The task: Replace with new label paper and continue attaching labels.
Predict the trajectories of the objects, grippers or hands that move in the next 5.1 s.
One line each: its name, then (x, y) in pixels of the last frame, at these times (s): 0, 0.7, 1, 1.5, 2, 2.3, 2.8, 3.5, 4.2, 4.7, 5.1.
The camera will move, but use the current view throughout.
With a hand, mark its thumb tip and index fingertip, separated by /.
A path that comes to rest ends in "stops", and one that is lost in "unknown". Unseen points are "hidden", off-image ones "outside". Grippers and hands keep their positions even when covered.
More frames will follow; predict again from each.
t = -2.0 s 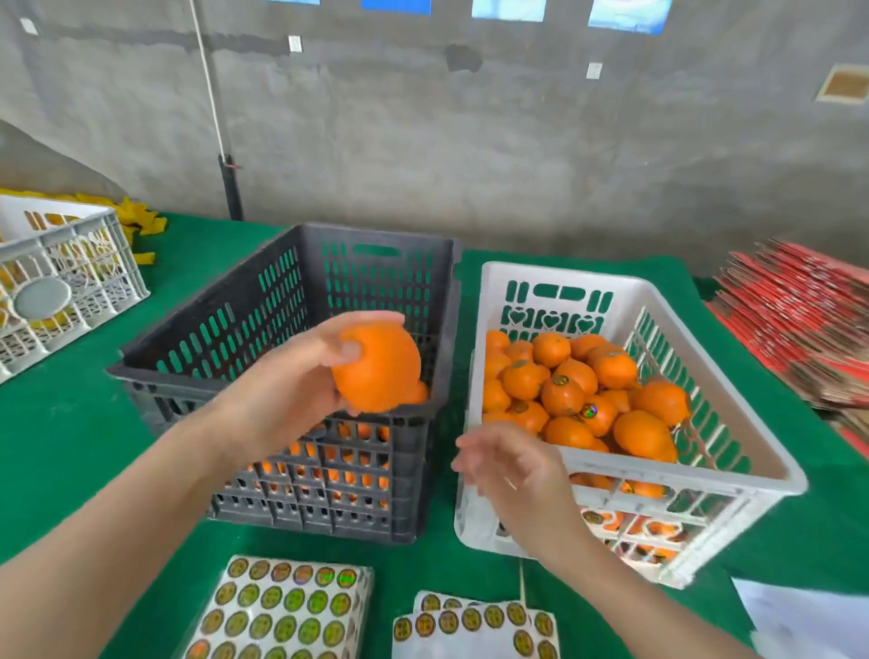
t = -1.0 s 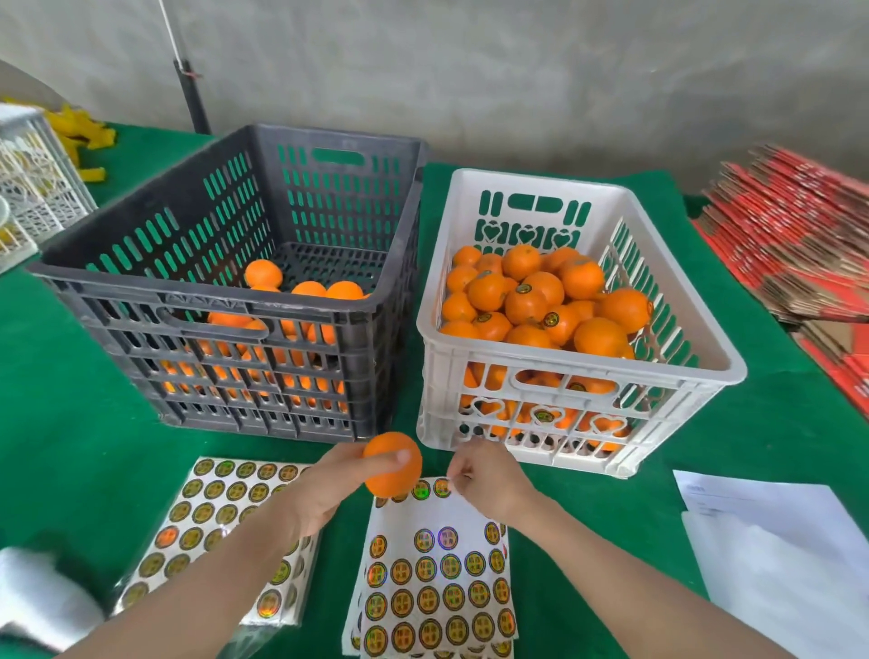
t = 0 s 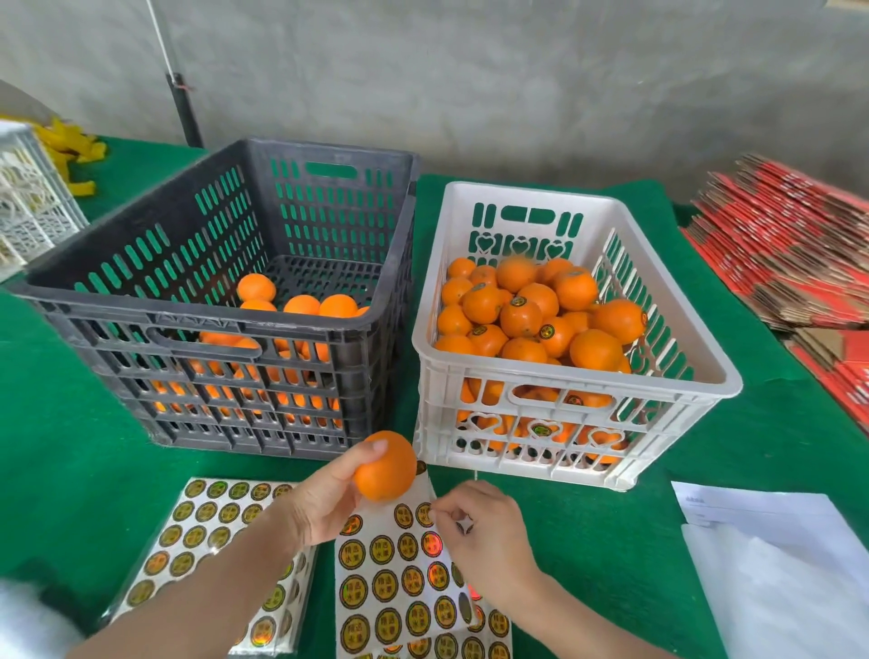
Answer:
orange: (384, 465) (392, 460) (396, 497) (388, 445) (399, 439) (435, 366) (502, 328) (564, 293) stops
orange: hidden hidden hidden hidden hidden hidden hidden (320, 305) (308, 298) (368, 278) (382, 412)
partly used sheet of round labels: (403, 557) (414, 551) (413, 575) (403, 552) stops
left hand: (390, 470)/(406, 455) (403, 458)/(421, 457) (419, 508)/(425, 496) (398, 465)/(411, 422) (409, 424)/(421, 417) (467, 333)/(447, 324) (294, 245)/(301, 231) (239, 265)/(241, 255) (238, 258)/(243, 248) (399, 309)/(387, 240) (414, 443)/(401, 394)
right hand: (431, 508)/(433, 517) (448, 514)/(449, 521) (460, 501)/(457, 504) (420, 436)/(429, 447) (406, 437)/(418, 433) (426, 384)/(432, 288) (544, 299)/(560, 276) (323, 330)/(329, 314) (307, 304)/(309, 280) (367, 271)/(373, 261) (415, 498)/(428, 487)

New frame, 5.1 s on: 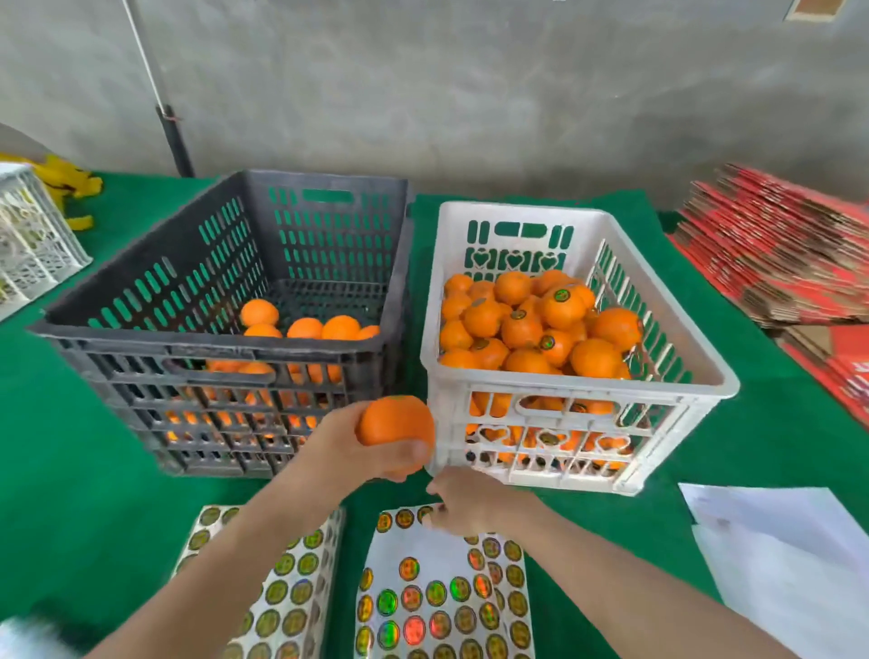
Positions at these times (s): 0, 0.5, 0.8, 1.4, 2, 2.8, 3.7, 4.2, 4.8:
orange: (396, 431) (390, 508) (388, 483) (399, 488) (405, 476) (427, 453) (493, 344) stops
partly used sheet of round labels: (432, 598) (434, 582) (415, 569) (421, 563) (434, 547) stops
left hand: (432, 460)/(413, 412) (412, 509)/(411, 489) (409, 488)/(418, 481) (417, 492)/(432, 494) (417, 475)/(430, 456) (425, 425)/(446, 425) (256, 291)/(263, 288) (237, 281)/(253, 260) (206, 281)/(221, 252)
right hand: (429, 515)/(441, 503) (423, 491)/(430, 485) (419, 511)/(420, 501) (431, 525)/(435, 533) (445, 475)/(448, 485) (420, 472)/(436, 399) (441, 261)/(444, 229) unknown

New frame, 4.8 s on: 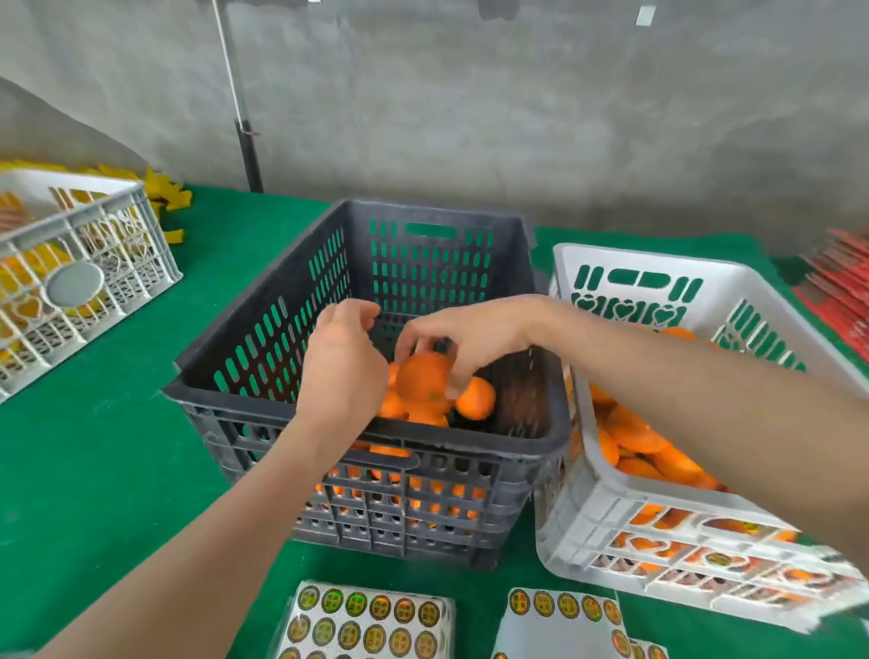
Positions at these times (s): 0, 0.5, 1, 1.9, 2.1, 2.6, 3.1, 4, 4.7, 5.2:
orange: (426, 382) (657, 481) (558, 580) (568, 655) outside outside outside outside (836, 453) (785, 467)
partly used sheet of round labels: (559, 630) (559, 630) (559, 630) outside outside outside outside stops
left hand: (350, 335)/(364, 300) (594, 403)/(582, 382) (591, 598)/(542, 538) outside/(562, 610) outside/(568, 615) outside/(584, 637) outside/(575, 617) (661, 640)/(644, 601) (684, 400)/(695, 406) (617, 434)/(645, 409)
right hand: (446, 398)/(395, 363) (654, 521)/(631, 413) (602, 578)/(588, 581) (597, 646)/(585, 645) outside/(578, 652) outside outside (657, 657)/outside (743, 478)/(815, 393) (757, 437)/(756, 378)

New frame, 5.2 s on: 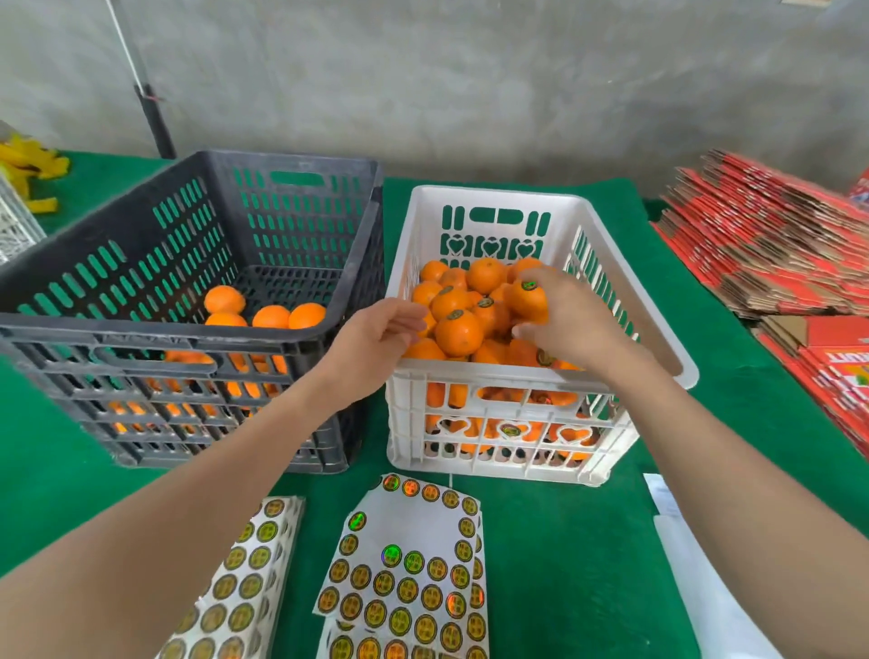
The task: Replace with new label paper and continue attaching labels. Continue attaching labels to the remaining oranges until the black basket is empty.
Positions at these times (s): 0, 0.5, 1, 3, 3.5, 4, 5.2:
orange: (507, 341) (528, 363) stops
orange: hidden hidden hidden (282, 366) (249, 245) (278, 242) (533, 290)
partly used sheet of round labels: (402, 564) (402, 564) (384, 544) hidden hidden hidden (449, 534)
left hand: (393, 335)/(420, 313) (340, 455)/(361, 428) (370, 528)/(378, 519) (301, 369)/(304, 345) (263, 259)/(288, 234) (271, 219)/(318, 236) (416, 330)/(437, 323)
right hand: (513, 328)/(516, 282) (411, 507)/(413, 471) (387, 525)/(390, 515) (293, 272)/(259, 210) (295, 227)/(289, 228) (292, 235)/(291, 246) (526, 309)/(548, 264)

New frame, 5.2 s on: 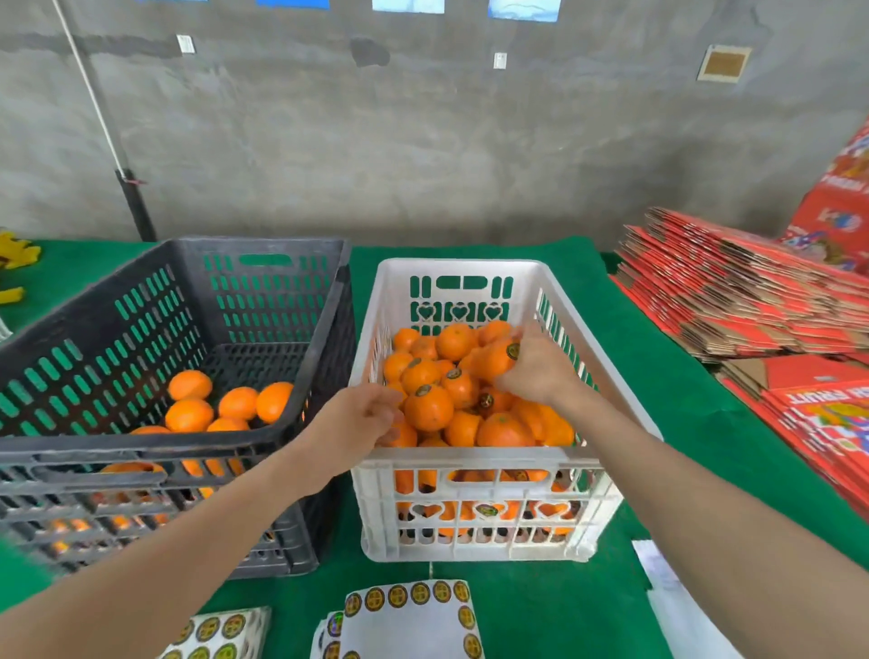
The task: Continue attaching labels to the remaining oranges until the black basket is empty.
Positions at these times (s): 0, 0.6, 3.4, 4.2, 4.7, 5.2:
orange: (500, 360) (505, 383) stops
orange: hidden hidden (230, 430) (208, 344) (273, 366) (315, 375)
left hand: (384, 412)/(405, 403) (383, 417)/(397, 404) (239, 425)/(255, 413) (195, 301)/(253, 331) (270, 324)/(315, 351) (316, 336)/(362, 360)
right hand: (494, 380)/(512, 334) (380, 599)/(374, 571) (237, 363)/(201, 302) (227, 344)/(214, 353) (276, 351)/(271, 362) (315, 365)/(350, 294)

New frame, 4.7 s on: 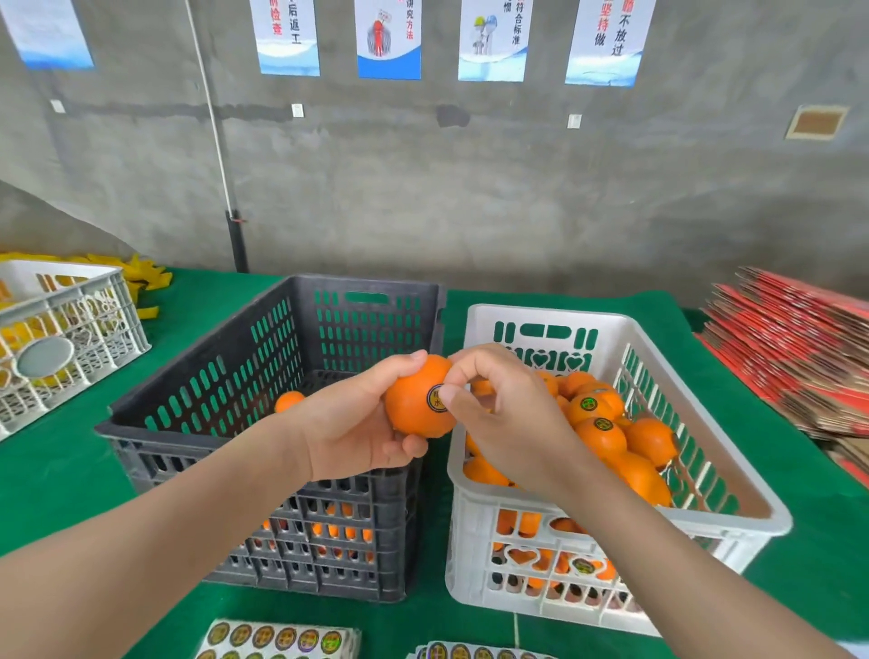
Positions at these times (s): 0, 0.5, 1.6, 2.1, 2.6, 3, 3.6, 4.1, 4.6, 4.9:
orange: (422, 395) (464, 409) (695, 479) hidden hidden hidden hidden (686, 542) stops
orange: (400, 441) (400, 441) (400, 441) (400, 441) (400, 441) (392, 447) (368, 366) (499, 507) (422, 622) (419, 654)
partly used sheet of round labels: (482, 652) (482, 652) (482, 652) (482, 652) (482, 652) (482, 652) (482, 652) (482, 652) (482, 652) outside
left hand: (432, 359)/(455, 386) (471, 374)/(493, 398) (476, 443)/(476, 396) (347, 373)/(359, 365) (298, 428)/(299, 435) (297, 419)/(288, 429) (278, 379)/(288, 365) (511, 569)/(490, 479) outside/(431, 606) outside/(422, 633)
right hand: (438, 383)/(438, 393) (471, 399)/(508, 340) (678, 498)/(655, 449) (466, 347)/(462, 334) unknown

